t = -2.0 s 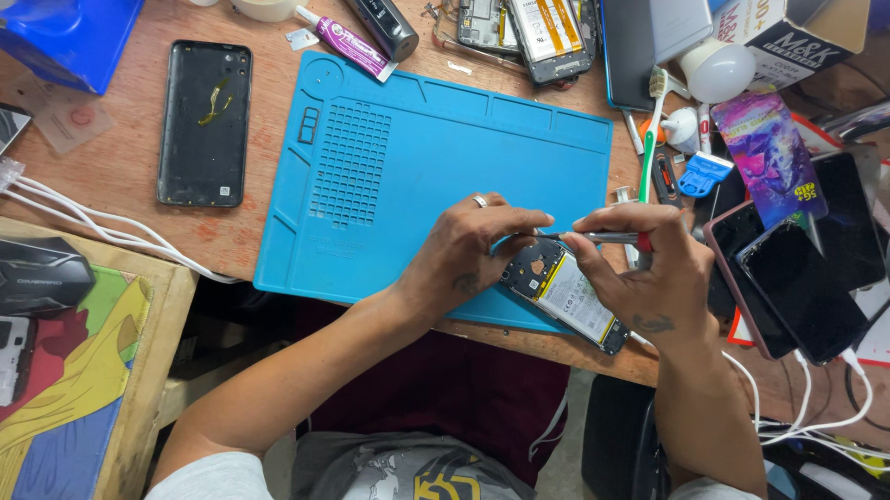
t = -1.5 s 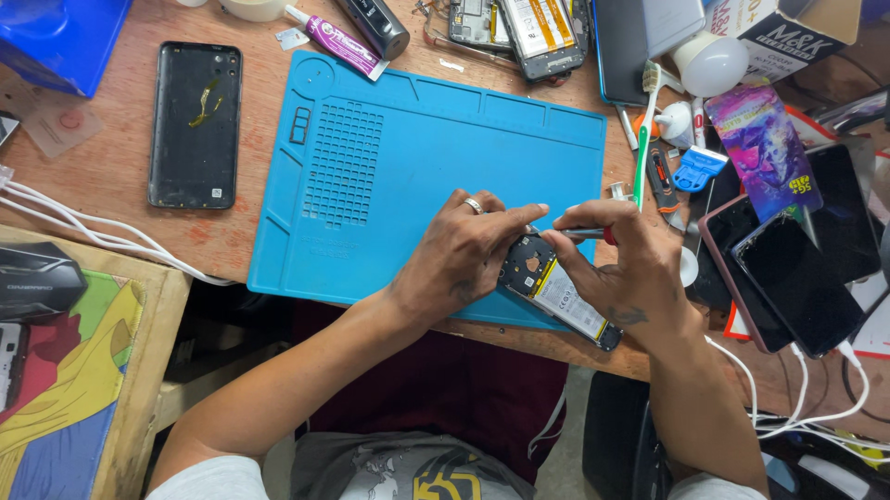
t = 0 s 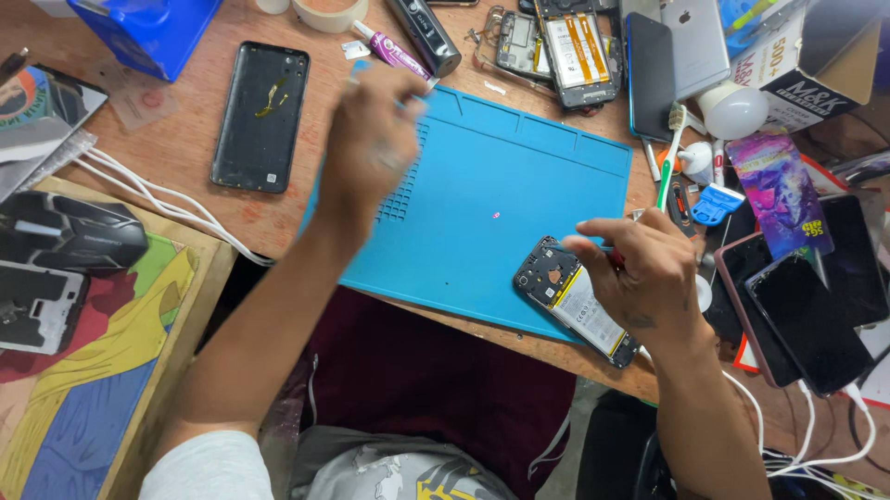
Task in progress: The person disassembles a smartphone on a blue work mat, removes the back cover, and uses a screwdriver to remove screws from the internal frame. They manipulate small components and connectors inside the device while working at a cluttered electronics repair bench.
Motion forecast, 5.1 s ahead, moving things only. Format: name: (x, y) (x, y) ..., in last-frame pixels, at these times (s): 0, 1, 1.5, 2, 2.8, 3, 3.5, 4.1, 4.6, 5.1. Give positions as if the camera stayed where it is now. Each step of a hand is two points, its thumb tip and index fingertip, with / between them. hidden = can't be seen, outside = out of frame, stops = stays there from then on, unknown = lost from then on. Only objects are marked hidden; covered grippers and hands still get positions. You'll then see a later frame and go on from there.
silver precision screwdriver with red cap: (601, 251) (594, 244) (590, 250) (626, 240) (635, 233) (629, 235) (620, 237) (636, 233) (629, 234) (626, 232)
left hand: (412, 111)/(417, 100) (360, 86)/(354, 89) (455, 132)/(443, 135) (530, 213)/(535, 208) (547, 211)/(540, 212) (551, 217)/(545, 217) (552, 219)/(548, 218) (549, 216)/(545, 215) (545, 212)/(543, 212) (543, 209)/(541, 210)
right hand: (563, 240)/(580, 222) (564, 240)/(587, 218) (560, 257)/(583, 227) (598, 241)/(634, 223) (611, 234)/(662, 217) (607, 236)/(656, 217) (599, 241)/(642, 219) (623, 236)/(665, 216) (616, 239)/(655, 220) (614, 238)/(657, 224)

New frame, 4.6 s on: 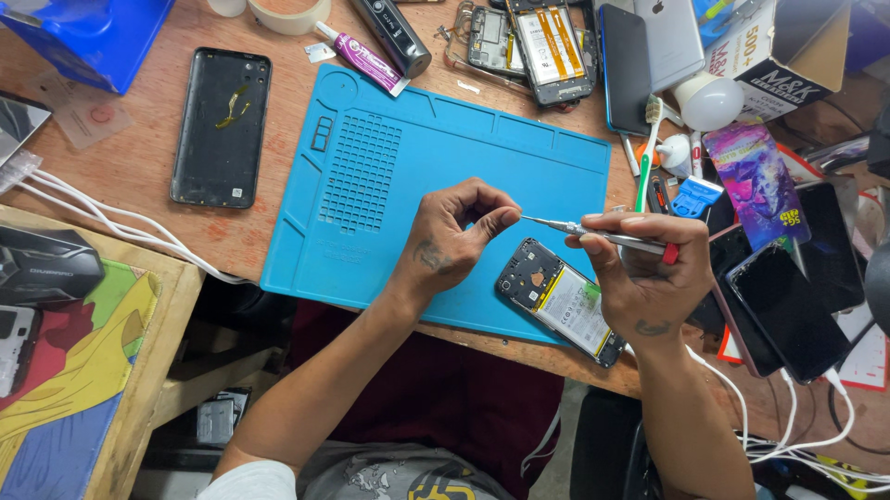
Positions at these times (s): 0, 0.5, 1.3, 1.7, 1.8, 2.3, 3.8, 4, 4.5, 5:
silver precision screwdriver with red cap: (604, 236) (601, 234) (588, 246) (572, 258) (572, 258) (553, 269) (564, 273) (566, 266) (602, 262) (605, 265)
left hand: (519, 214)/(517, 214) (517, 212)/(515, 212) (485, 265)/(526, 251) (481, 282)/(521, 267) (481, 283)/(522, 267) (483, 271)/(515, 252) (352, 64)/(347, 72) (449, 159)/(449, 172) (515, 254)/(512, 255) (518, 259)/(515, 261)
right hand: (591, 242)/(630, 221) (589, 240)/(632, 224) (564, 248)/(603, 215) (544, 265)/(577, 227) (543, 266)/(575, 227) (529, 290)/(552, 237) (529, 281)/(554, 259) (536, 280)/(559, 258) (575, 264)/(623, 246) (583, 265)/(627, 246)

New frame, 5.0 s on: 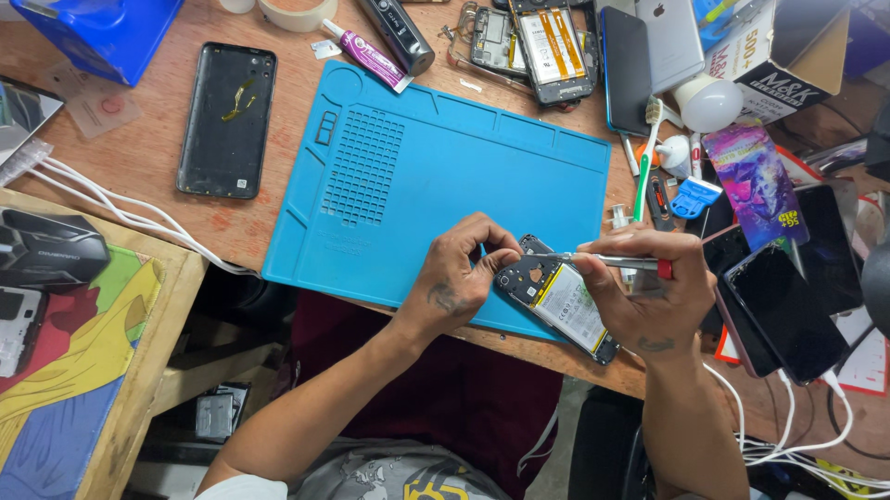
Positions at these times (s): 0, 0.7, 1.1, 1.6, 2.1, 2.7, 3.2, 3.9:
silver precision screwdriver with red cap: (604, 261) (596, 263) (598, 263) (597, 261) (596, 261) (594, 261) (574, 256) (558, 258)
left hand: (518, 255)/(516, 258) (518, 259)/(512, 265) (517, 257)/(511, 267) (515, 253)/(511, 262) (513, 251)/(509, 260) (518, 254)/(513, 257) (482, 269)/(512, 254) (486, 271)/(508, 262)
right hand: (582, 261)/(625, 242) (576, 264)/(617, 242) (582, 267)/(623, 243) (578, 269)/(621, 243) (574, 269)/(618, 242) (561, 265)/(617, 240) (543, 260)/(584, 234) (532, 268)/(565, 235)

